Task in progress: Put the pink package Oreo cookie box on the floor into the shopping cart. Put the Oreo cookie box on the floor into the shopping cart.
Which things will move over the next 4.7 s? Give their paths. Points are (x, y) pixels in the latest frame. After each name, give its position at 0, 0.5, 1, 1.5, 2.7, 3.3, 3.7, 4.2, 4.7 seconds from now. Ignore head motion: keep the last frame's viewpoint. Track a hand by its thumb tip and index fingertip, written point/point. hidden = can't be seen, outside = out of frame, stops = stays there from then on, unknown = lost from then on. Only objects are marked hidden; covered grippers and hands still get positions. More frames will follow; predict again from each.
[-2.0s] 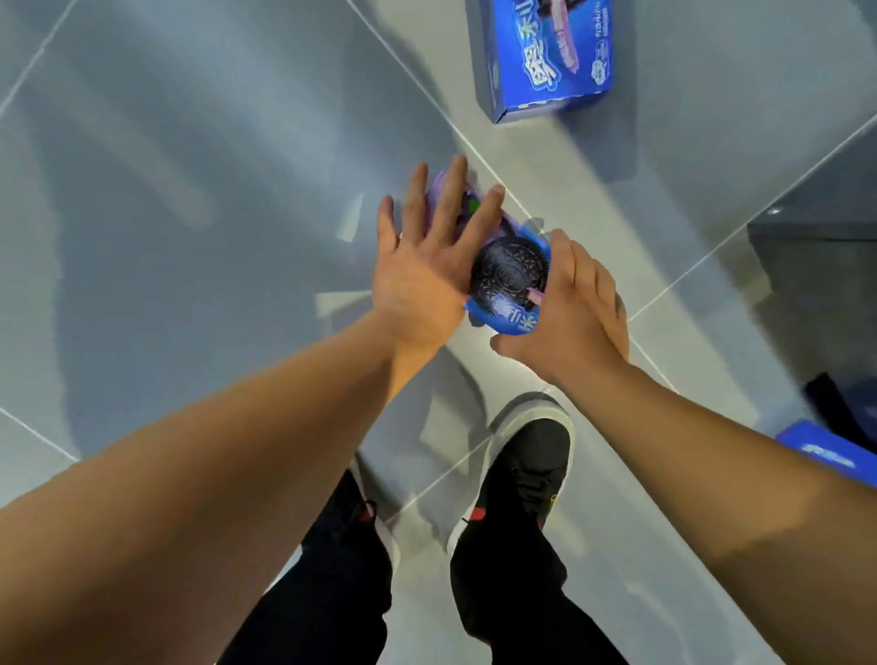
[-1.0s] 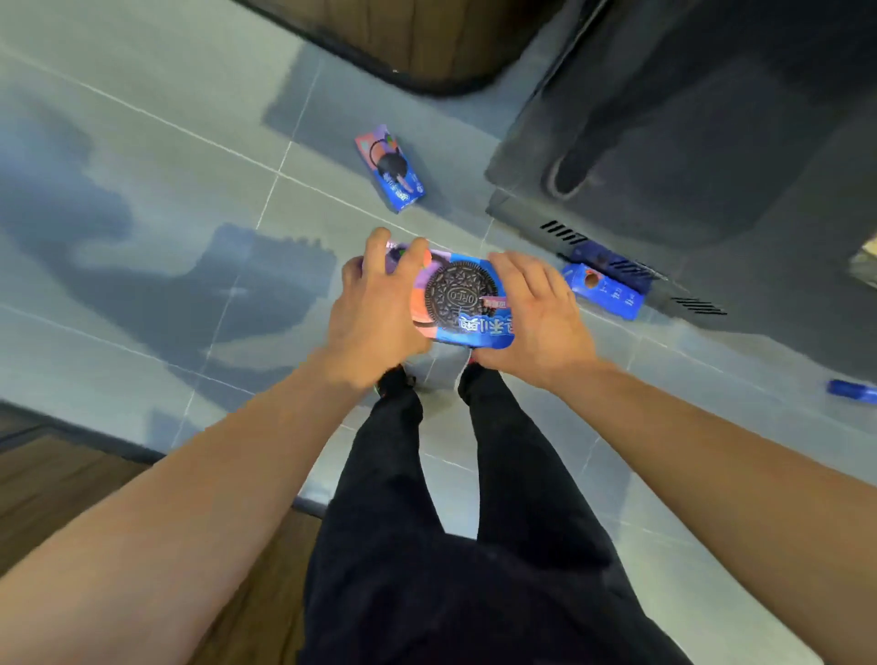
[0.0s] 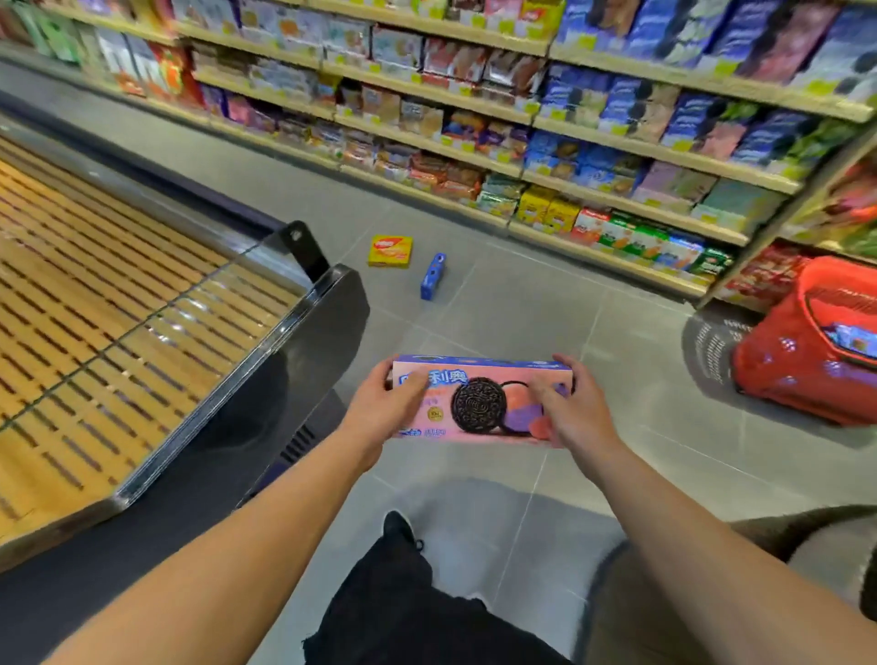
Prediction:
pink and blue Oreo box: (480, 400) (632, 288) (765, 271) (868, 256) (849, 320) (788, 365) (781, 357) (781, 357) hidden
left hand: (427, 374)/(418, 368) (616, 216)/(608, 209) (781, 195)/(773, 192) outside outside (809, 342)/(822, 335) outside outside (845, 178)/outside
right hand: (531, 377)/(551, 354) (696, 257)/(723, 259) (851, 246)/(868, 257) outside outside (812, 362)/(834, 382) (873, 317)/outside outside (786, 193)/(775, 216)

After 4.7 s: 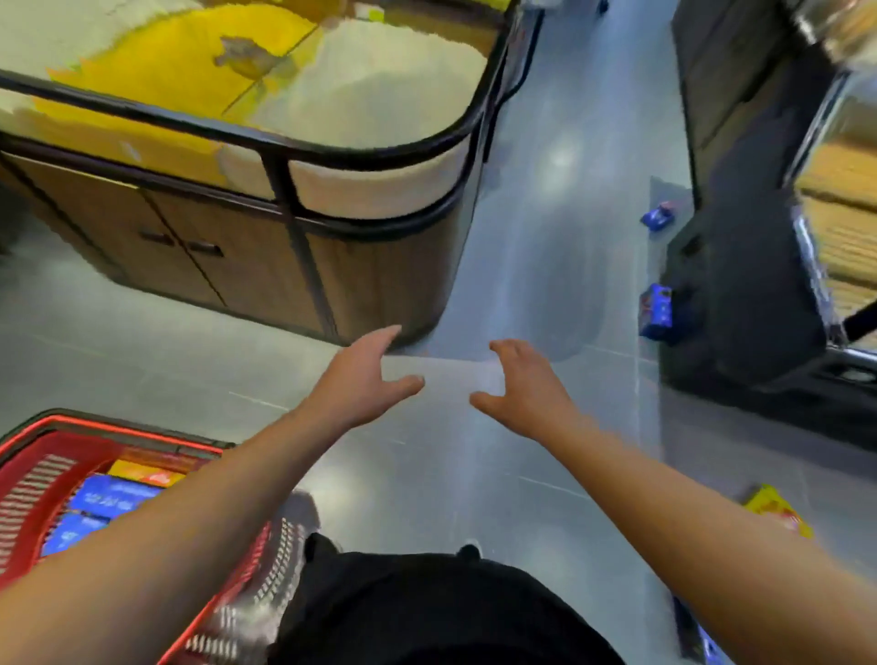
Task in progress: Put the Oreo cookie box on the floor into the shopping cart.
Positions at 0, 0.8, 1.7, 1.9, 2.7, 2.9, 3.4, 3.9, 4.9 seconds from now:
pink and blue Oreo box: (659, 217) (659, 217) (659, 217) (659, 217) (659, 217) (659, 217) (659, 217) (659, 217) (670, 161)
left hand: (422, 379)/(397, 324) (650, 228)/(637, 190) (685, 117)/(673, 102) (677, 101)/(667, 85) (717, 62)/(719, 55) (727, 61)/(730, 55) (700, 96)/(709, 95) (652, 182)/(667, 181) (663, 152)/(681, 155)
right hand: (470, 396)/(493, 344) (665, 281)/(699, 264) (701, 138)/(720, 138) (708, 122)/(725, 119) (728, 79)/(743, 86) (733, 77)/(746, 86) (707, 112)/(719, 124) (653, 195)/(670, 207) (668, 161)/(687, 164)

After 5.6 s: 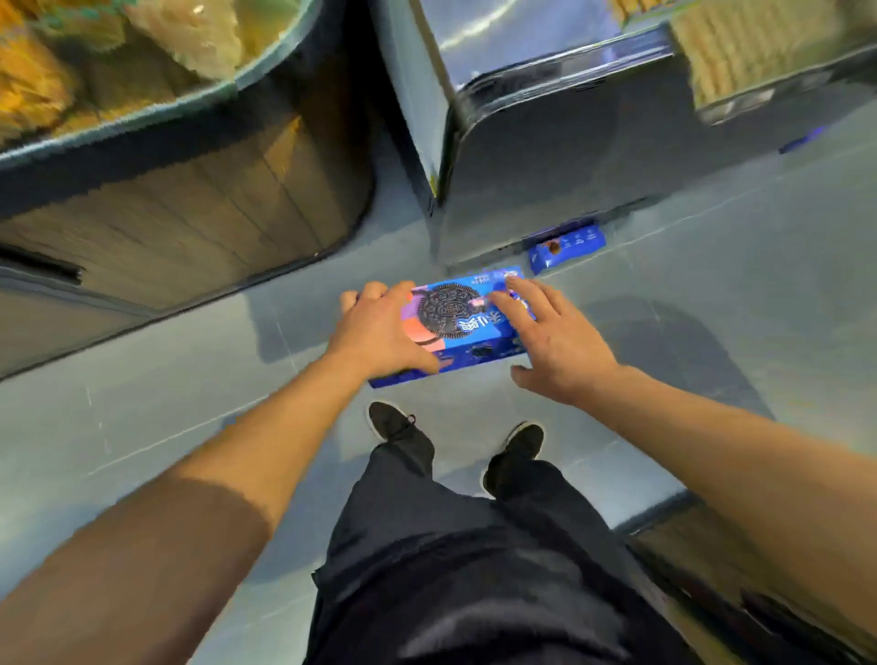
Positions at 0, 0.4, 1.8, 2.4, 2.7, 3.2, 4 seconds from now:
pink and blue Oreo box: (447, 324) (740, 352) outside outside outside outside outside
left hand: (444, 370)/(415, 287) (732, 337)/(712, 318) outside outside outside outside outside
right hand: (518, 368)/(497, 295) (784, 404)/(825, 363) outside outside outside outside outside

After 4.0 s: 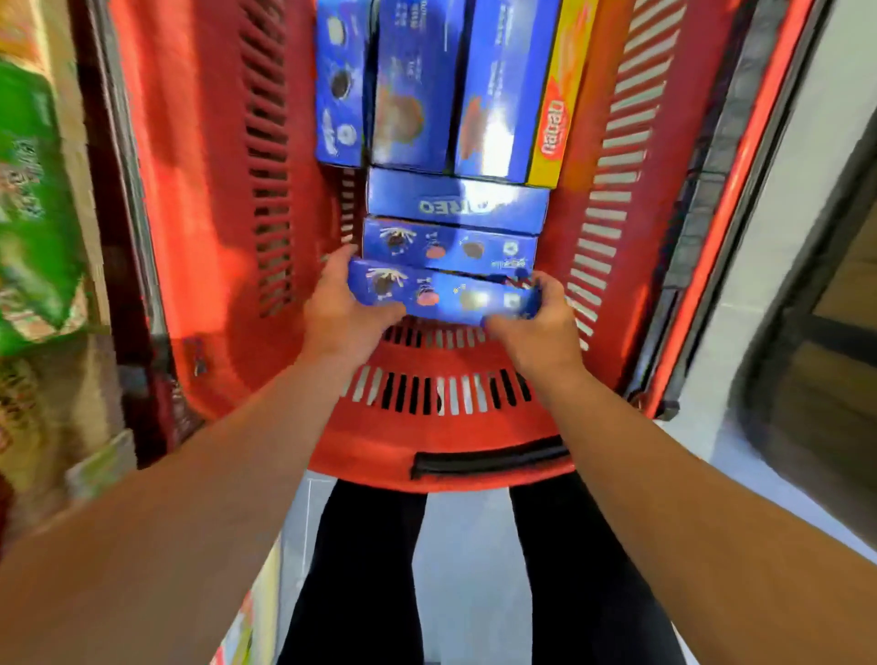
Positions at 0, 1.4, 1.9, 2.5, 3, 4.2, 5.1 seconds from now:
right hand: (482, 320)/(515, 282) outside outside outside outside outside outside

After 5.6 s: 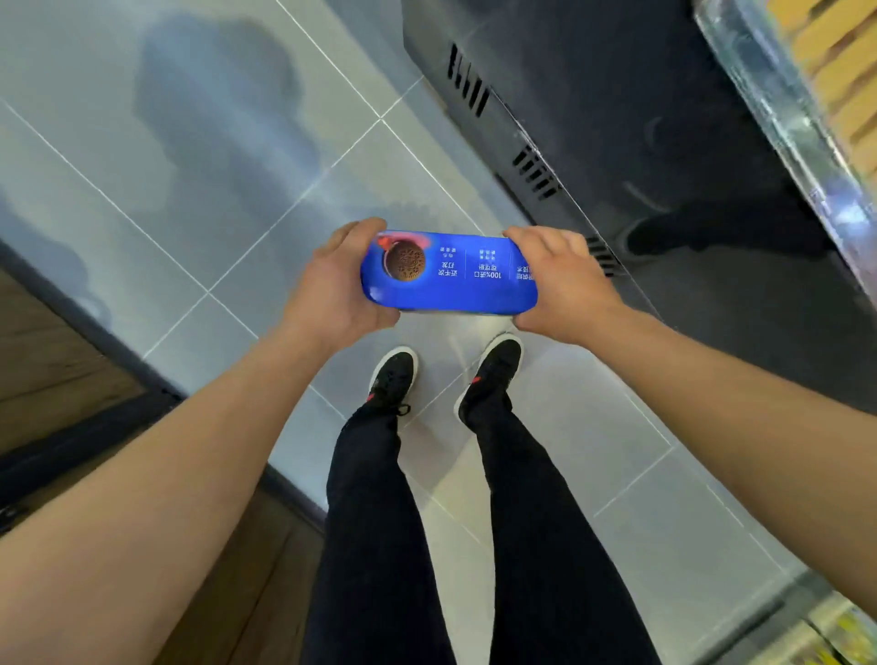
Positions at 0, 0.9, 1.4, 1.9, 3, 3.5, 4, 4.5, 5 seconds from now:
wide blue Oreo cake box: (449, 273) outside outside outside outside outside outside outside outside
left hand: (394, 311)/(382, 229) outside outside outside outside outside outside outside outside

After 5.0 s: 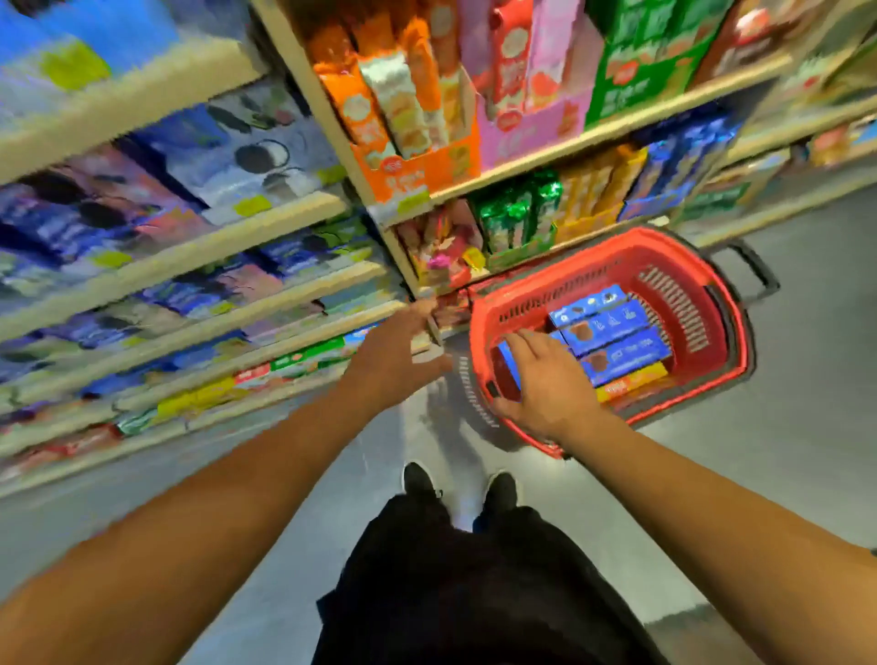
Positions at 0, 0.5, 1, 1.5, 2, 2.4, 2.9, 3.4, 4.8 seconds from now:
blue and brown Oreo box: (154, 571) (154, 571) (154, 571) (154, 571) (154, 571) (154, 571) (154, 571) (154, 574) outside
left hand: (453, 361)/(435, 305) outside/(64, 659) outside outside outside outside (100, 607)/(100, 627) (161, 590)/(155, 602) outside
right hand: (492, 408)/(512, 341) (211, 618)/(169, 535) outside outside outside outside (97, 573)/(94, 564) (158, 546)/(151, 553) outside

